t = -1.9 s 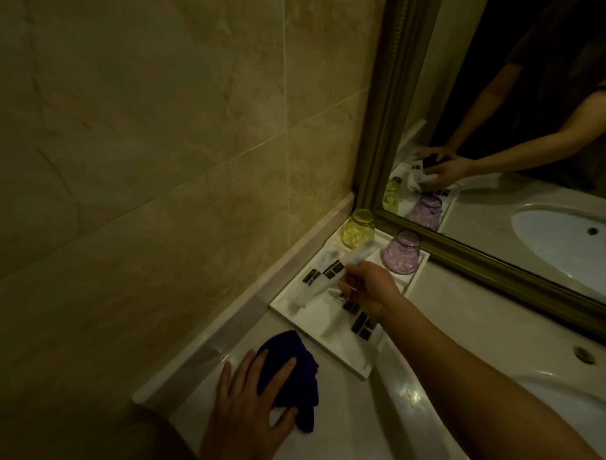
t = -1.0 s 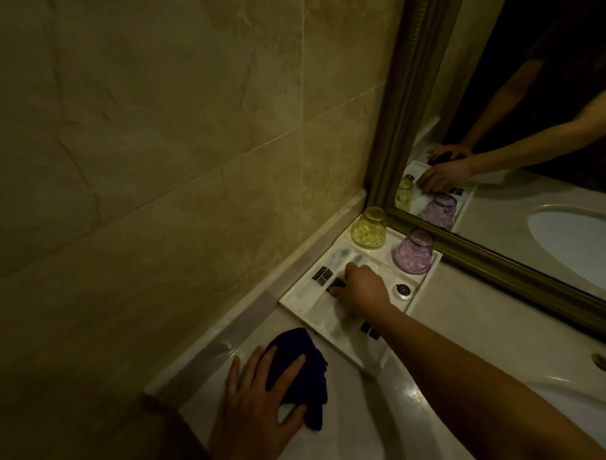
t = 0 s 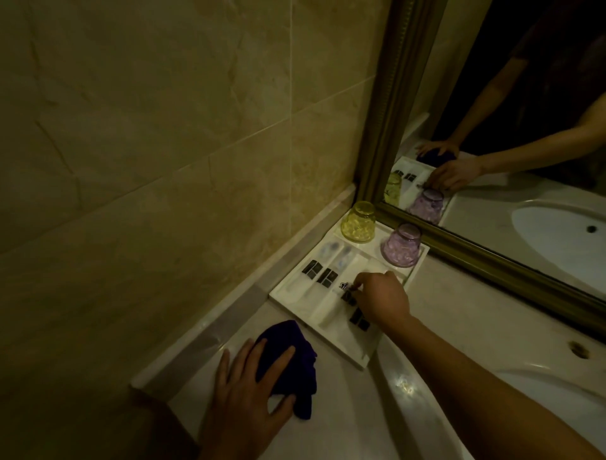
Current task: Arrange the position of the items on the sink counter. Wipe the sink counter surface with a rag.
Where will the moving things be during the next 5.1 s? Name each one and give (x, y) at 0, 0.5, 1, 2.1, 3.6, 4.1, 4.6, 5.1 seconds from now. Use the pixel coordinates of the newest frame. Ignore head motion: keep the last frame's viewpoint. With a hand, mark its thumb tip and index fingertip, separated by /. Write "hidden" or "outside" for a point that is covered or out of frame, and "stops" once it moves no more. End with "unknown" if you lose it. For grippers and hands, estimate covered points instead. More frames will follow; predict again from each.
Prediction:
dark purple rag: (291, 363) (291, 363) (291, 363) (291, 363) (288, 370) (309, 375) outside outside
left hand: (294, 406)/(291, 349) (295, 407)/(291, 349) (294, 410)/(290, 349) (292, 405)/(288, 347) (276, 398)/(272, 346) (282, 403)/(294, 368) (300, 445)/(318, 403) outside/(335, 419)
right hand: (359, 288)/(357, 284) (350, 293)/(347, 280) (335, 293)/(335, 280) (391, 298)/(388, 282) (309, 361)/(300, 351) (280, 412)/(299, 359) (459, 445)/(465, 439) outside

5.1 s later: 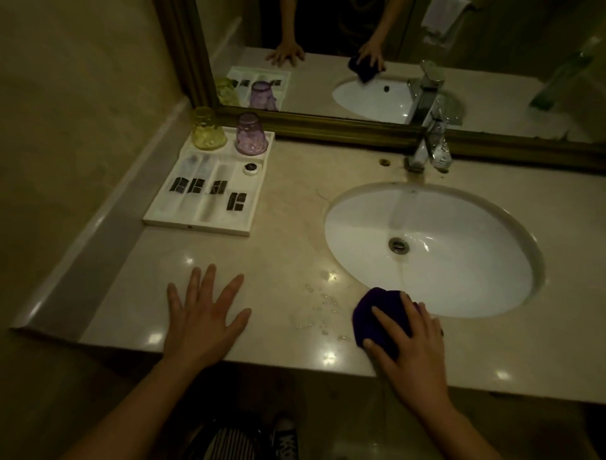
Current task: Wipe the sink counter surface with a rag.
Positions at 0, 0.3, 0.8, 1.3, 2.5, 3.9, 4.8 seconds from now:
dark purple rag: (381, 321) (387, 315) (453, 314) (374, 311) (367, 302) (331, 316) (344, 281)
right hand: (367, 342)/(373, 311) (386, 346)/(392, 318) (446, 311)/(453, 267) (365, 352)/(358, 319) (361, 305)/(359, 283) (317, 338)/(325, 302) (330, 242)/(325, 240)

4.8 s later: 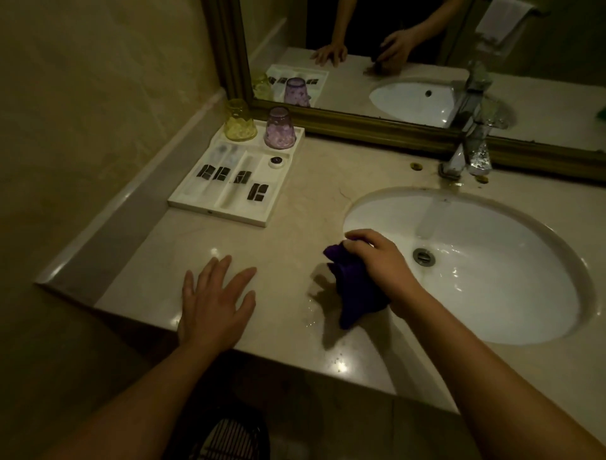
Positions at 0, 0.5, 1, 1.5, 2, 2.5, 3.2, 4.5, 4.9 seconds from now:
dark purple rag: (356, 283) (291, 295) (309, 291) (293, 277) (260, 309) (327, 325) (385, 319) (440, 345) (425, 363)
left hand: (250, 292)/(251, 267) (248, 291)/(250, 267) (250, 290)/(251, 265) (249, 292)/(250, 269) (240, 289)/(243, 276) (252, 297)/(255, 270) stops
right hand: (345, 239)/(340, 236) (272, 295)/(272, 272) (302, 283)/(301, 275) (275, 320)/(273, 288) (265, 337)/(251, 318) (323, 357)/(317, 327) (363, 356)/(372, 315) (436, 304)/(437, 298) (389, 357)/(401, 331)

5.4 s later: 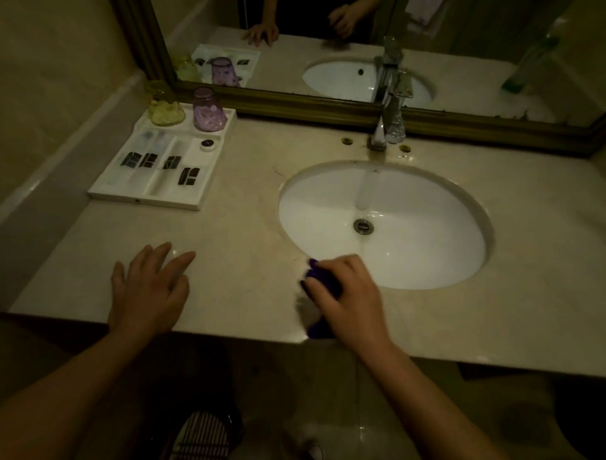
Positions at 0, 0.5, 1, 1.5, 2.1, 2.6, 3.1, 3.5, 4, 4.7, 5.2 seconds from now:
dark purple rag: (322, 294) (273, 306) (222, 302) (284, 279) (249, 313) (198, 305) (239, 247) (166, 303) (175, 308) (325, 303) (304, 298)
left hand: (181, 276)/(188, 253) (181, 277)/(188, 255) (178, 276)/(187, 256) (177, 277)/(185, 256) (180, 277)/(187, 256) (177, 273)/(183, 254) (129, 262)/(138, 252) (131, 263)/(138, 252) (128, 259)/(136, 247) (173, 275)/(184, 254) (173, 274)/(184, 254)
right hand: (309, 281)/(314, 266) (245, 326)/(258, 289) (208, 313)/(212, 294) (276, 290)/(278, 267) (242, 328)/(251, 311) (197, 320)/(197, 304) (234, 206)/(244, 206) (163, 310)/(152, 292) (175, 314)/(163, 296) (328, 319)/(326, 294) (300, 321)/(311, 291)

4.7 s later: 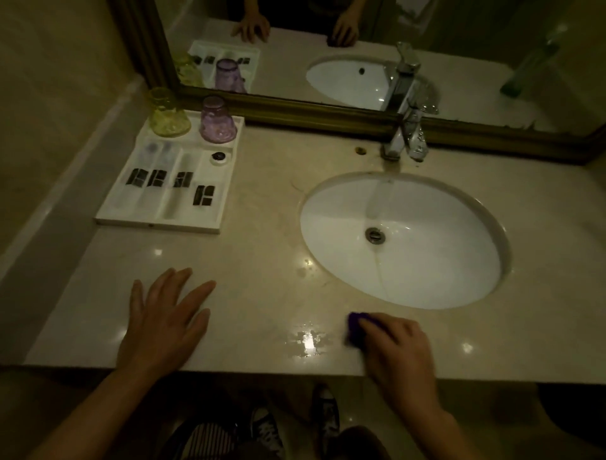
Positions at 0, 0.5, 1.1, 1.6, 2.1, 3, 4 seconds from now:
dark purple rag: (362, 330) (339, 324) (324, 300) (235, 324) (334, 299) (227, 327) (105, 270)
left hand: (205, 310)/(210, 284) (205, 309)/(210, 284) (202, 310)/(208, 285) (200, 309)/(207, 284) (202, 308)/(209, 285) (151, 307)/(149, 285) (115, 310)/(100, 294)
right hand: (366, 346)/(363, 320) (336, 348)/(345, 317) (319, 296)/(316, 270) (220, 360)/(217, 331) (324, 312)/(328, 293) (211, 367)/(208, 338) (90, 286)/(88, 261)

